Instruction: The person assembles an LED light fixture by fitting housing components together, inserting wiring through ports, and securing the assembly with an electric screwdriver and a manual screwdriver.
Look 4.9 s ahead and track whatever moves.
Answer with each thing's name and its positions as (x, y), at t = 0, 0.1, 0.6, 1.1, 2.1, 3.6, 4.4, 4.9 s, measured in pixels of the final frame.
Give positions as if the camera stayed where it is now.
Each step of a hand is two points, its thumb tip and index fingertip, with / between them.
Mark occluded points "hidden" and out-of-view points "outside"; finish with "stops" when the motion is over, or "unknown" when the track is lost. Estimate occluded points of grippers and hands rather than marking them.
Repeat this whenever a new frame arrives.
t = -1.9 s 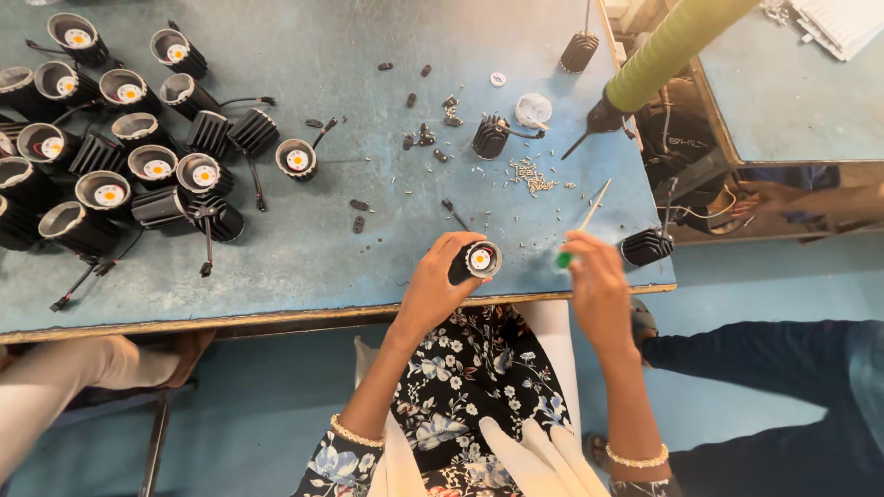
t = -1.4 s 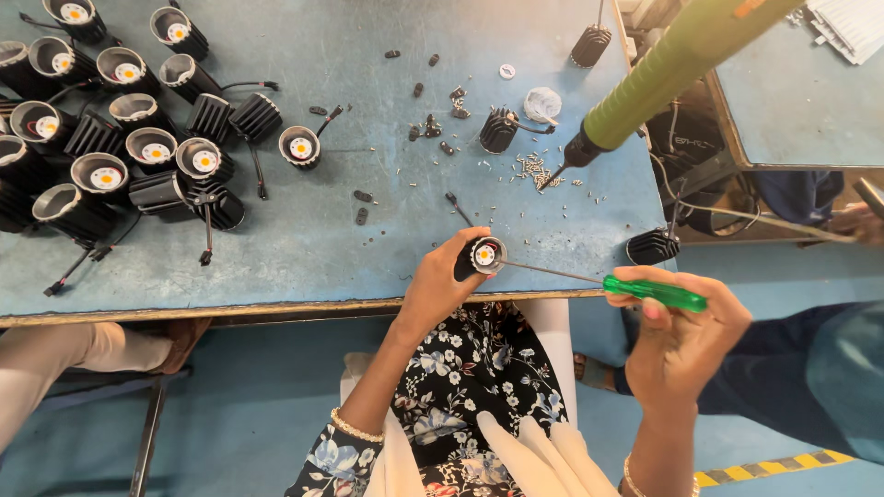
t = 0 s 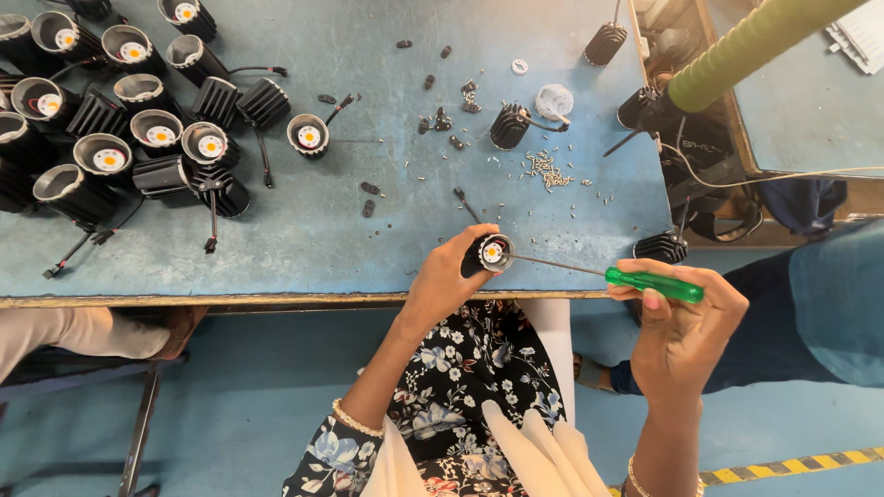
green-handled manual screwdriver: (609, 276) (609, 276) (608, 276) (609, 272) (604, 271) (616, 271) (595, 270) (582, 267)
right hand: (648, 291)/(683, 272) (647, 291)/(686, 271) (643, 288)/(682, 271) (643, 278)/(682, 271) (627, 299)/(632, 256) (641, 286)/(642, 257) (619, 287)/(614, 263) (607, 283)/(605, 256)

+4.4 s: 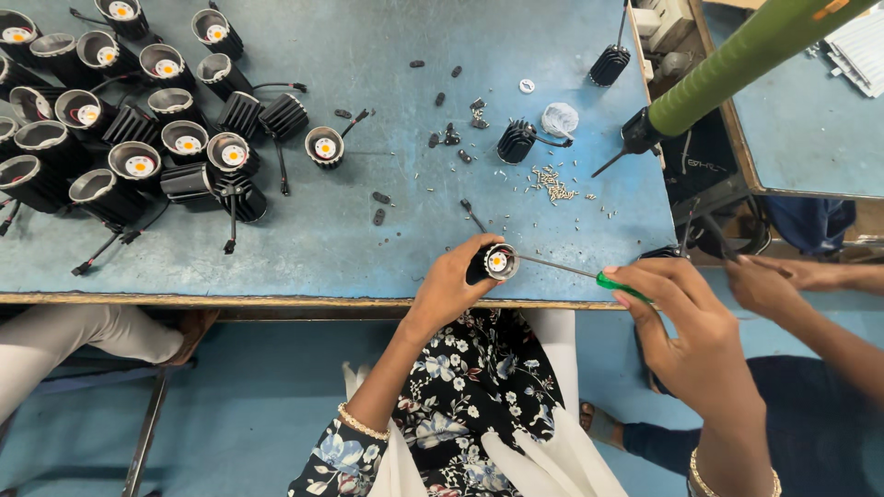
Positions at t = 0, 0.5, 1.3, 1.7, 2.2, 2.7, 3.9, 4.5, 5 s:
black cylindrical LED light housing: (492, 262) (491, 262) (491, 263) (489, 263) (497, 265) (526, 309) (544, 339) (536, 334) (536, 337)
green-handled manual screwdriver: (595, 277) (583, 273) (577, 248) (676, 272) (568, 252) (563, 242) stops
left hand: (502, 280)/(499, 240) (501, 279)/(496, 239) (499, 280)/(496, 240) (499, 280)/(495, 239) (504, 282)/(503, 239) (536, 329)/(535, 275) (560, 354)/(553, 317) (553, 351)/(541, 306) (550, 356)/(538, 311)
right hand: (620, 296)/(615, 272) (608, 292)/(606, 265) (595, 246)/(610, 215) (724, 282)/(748, 266) (583, 288)/(580, 278) (553, 302)/(516, 289) (548, 291)/(527, 284) (544, 314)/(520, 300) (540, 309)/(520, 293)

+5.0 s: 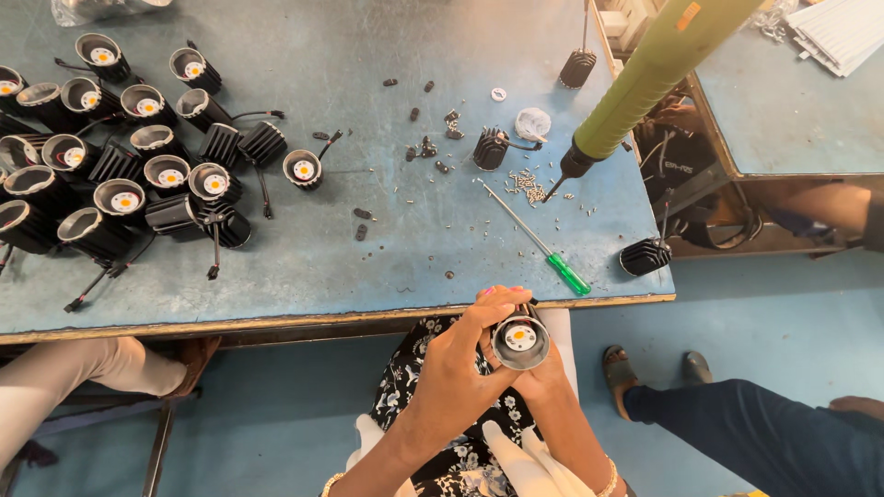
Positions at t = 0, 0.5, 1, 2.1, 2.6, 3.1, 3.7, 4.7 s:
black cylindrical LED light housing: (519, 338) (489, 315) (468, 275) (451, 254) (462, 256) (471, 268) stops
left hand: (527, 354)/(507, 310) (507, 328)/(479, 287) (486, 287)/(459, 253) (472, 266)/(448, 232) (486, 269)/(460, 236) (477, 284)/(464, 243) (468, 292)/(465, 264) (465, 292)/(465, 264)
right hand: (528, 311)/(507, 297) (541, 298)/(496, 288) (491, 267)/(468, 254) (477, 278)/(473, 254) (475, 274)/(474, 256) (478, 280)/(475, 248) stops

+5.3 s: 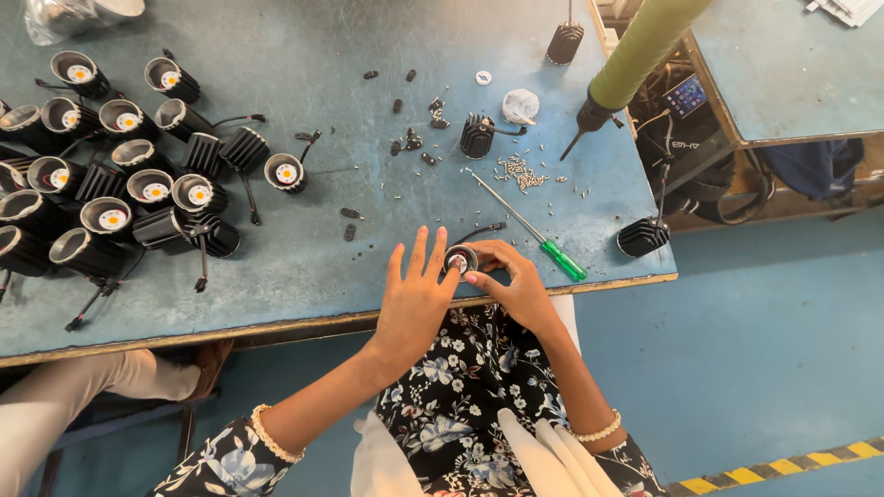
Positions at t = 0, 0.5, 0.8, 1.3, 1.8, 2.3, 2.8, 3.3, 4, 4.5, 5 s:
black cylindrical LED light housing: (460, 262) (455, 258) (452, 255) (457, 259) (453, 259) (452, 258) (452, 258) (453, 259) (447, 271) (439, 253) (465, 281)
olive green electric screwdriver: (642, 44) (642, 44) (642, 44) (640, 71) (577, 162) (561, 158) (559, 161) (546, 151) (665, 156) (712, 175) (712, 188)
left hand: (435, 293)/(454, 257) (446, 283)/(450, 252) (457, 282)/(448, 255) (462, 282)/(454, 262) (463, 281)/(452, 265) (462, 280)/(451, 264) (463, 280)/(449, 267) (464, 282)/(452, 267) (466, 286)/(440, 247) (458, 267)/(426, 226) (472, 301)/(471, 250)
right hand: (467, 277)/(467, 248) (468, 272)/(466, 246) (590, 131)/(646, 108) (705, 104)/(594, 99) (625, 204)/(545, 172) (611, 200)/(537, 173) (603, 201)/(532, 175) (588, 182)/(519, 163) (729, 192)/(606, 171) (750, 225)/(628, 194) (754, 234)/(628, 205)

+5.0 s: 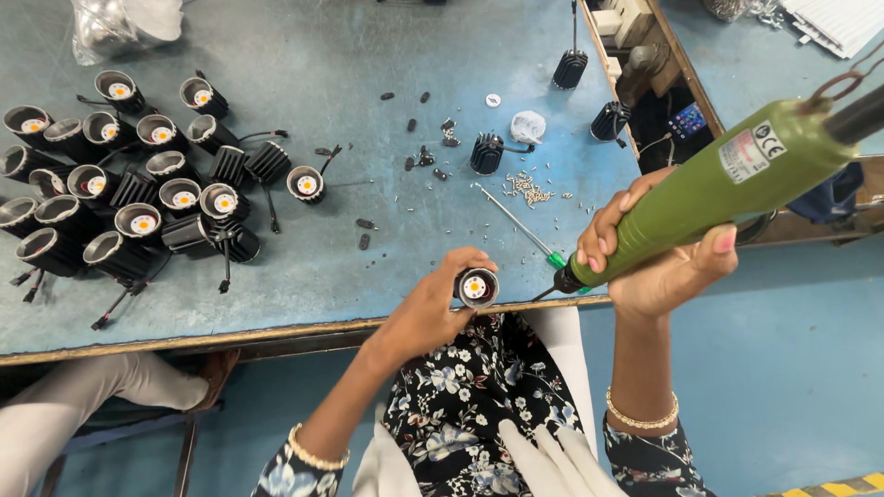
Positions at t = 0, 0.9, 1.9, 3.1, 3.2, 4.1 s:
olive green electric screwdriver: (704, 193) (653, 169) (607, 162) (574, 148) (578, 148) (582, 175)
left hand: (481, 307)/(481, 258) (486, 293)/(484, 244) (486, 298)/(474, 280) (487, 296)/(474, 276) (488, 293)/(471, 268) (483, 295)/(474, 259)
right hand: (747, 239)/(631, 215) (677, 219)/(586, 185) (632, 201)/(551, 180) (599, 181)/(529, 168) (600, 181)/(529, 167) (611, 219)/(531, 198)

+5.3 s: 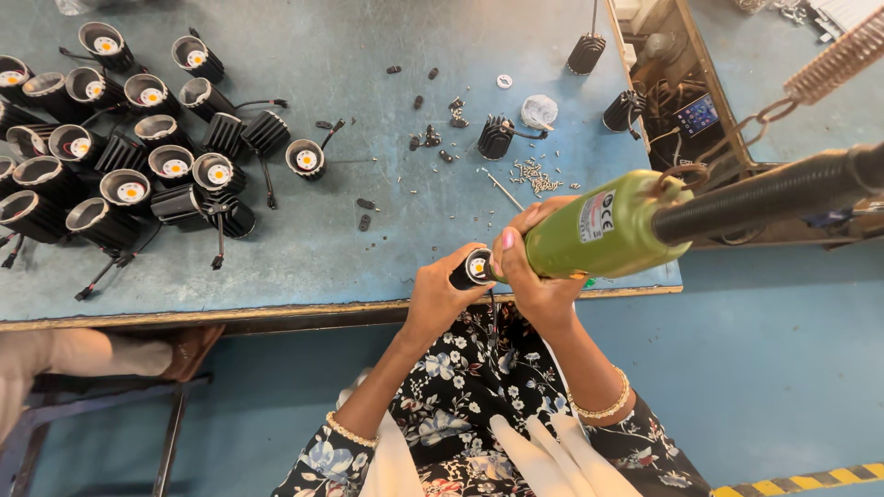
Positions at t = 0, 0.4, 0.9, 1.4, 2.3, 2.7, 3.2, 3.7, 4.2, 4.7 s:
olive green electric screwdriver: (591, 232) (619, 200) (638, 181) (634, 188) (624, 217) (621, 210) (609, 192) (729, 102) (732, 4) (732, 4)
left hand: (494, 284)/(484, 248) (494, 285)/(482, 247) (495, 285)/(483, 246) (491, 285)/(480, 246) (493, 284)/(480, 246) (494, 280)/(480, 244) (493, 281)/(481, 248) (493, 284)/(478, 245) (486, 272)/(469, 234) (497, 290)/(486, 248)
right hand: (508, 230)/(535, 216) (531, 211)/(560, 197) (548, 190)/(575, 182) (541, 198)/(570, 186) (538, 198)/(560, 203) (534, 198)/(556, 196) (531, 192)/(559, 183) (674, 146)/(726, 90) (493, 283)/(503, 248) (511, 262)/(508, 255)

